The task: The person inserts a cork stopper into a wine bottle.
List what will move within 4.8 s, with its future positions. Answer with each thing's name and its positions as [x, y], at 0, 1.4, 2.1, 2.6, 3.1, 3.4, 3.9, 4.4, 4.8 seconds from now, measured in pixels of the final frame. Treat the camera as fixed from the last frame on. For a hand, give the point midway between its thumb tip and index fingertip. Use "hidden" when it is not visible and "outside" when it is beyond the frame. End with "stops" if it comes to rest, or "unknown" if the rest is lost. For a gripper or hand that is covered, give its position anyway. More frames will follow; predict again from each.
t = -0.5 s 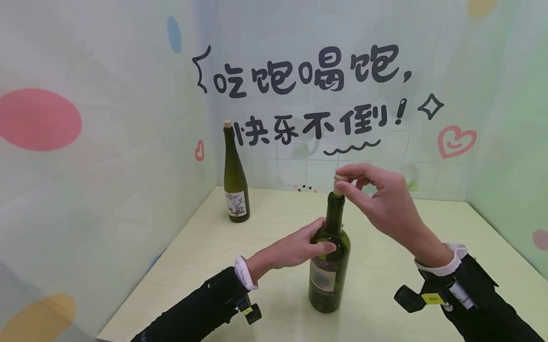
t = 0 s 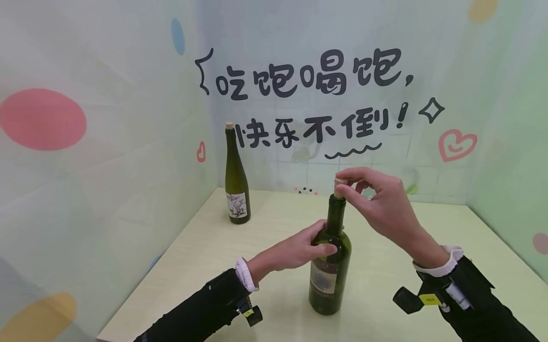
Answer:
right hand: [331, 185] [328, 197] [328, 198] [328, 199] [328, 198] [328, 198] [329, 198] [329, 199] [329, 203]

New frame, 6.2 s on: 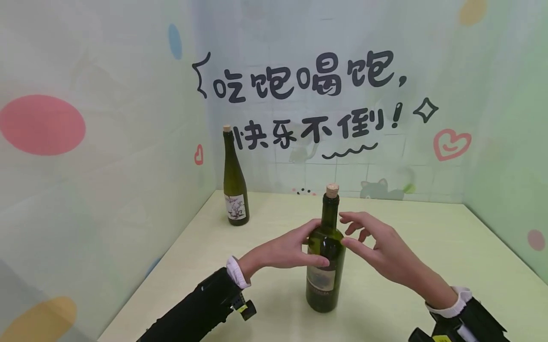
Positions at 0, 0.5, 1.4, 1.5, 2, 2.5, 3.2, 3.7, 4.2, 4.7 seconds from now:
tan cork stopper: [332, 191] [330, 190] [325, 182] [325, 182] [318, 179] [310, 172] [299, 161] [295, 152] [292, 146] [287, 142]
broad-shouldered green wine bottle: [325, 259] [323, 257] [321, 248] [320, 248] [315, 243] [307, 234] [298, 217] [295, 206] [292, 196] [289, 190]
left hand: [325, 239] [323, 238] [319, 231] [318, 230] [312, 226] [305, 217] [295, 202] [292, 192] [290, 183] [286, 177]
right hand: [335, 227] [343, 248] [350, 264] [351, 265] [354, 271] [364, 274] [375, 272] [386, 271] [393, 270] [399, 270]

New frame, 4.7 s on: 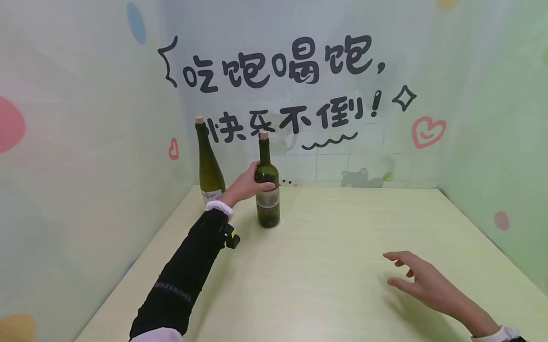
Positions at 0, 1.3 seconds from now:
tan cork stopper: [264, 136] [244, 129]
broad-shouldered green wine bottle: [267, 186] [250, 175]
left hand: [264, 173] [248, 162]
right hand: [377, 264] [390, 265]

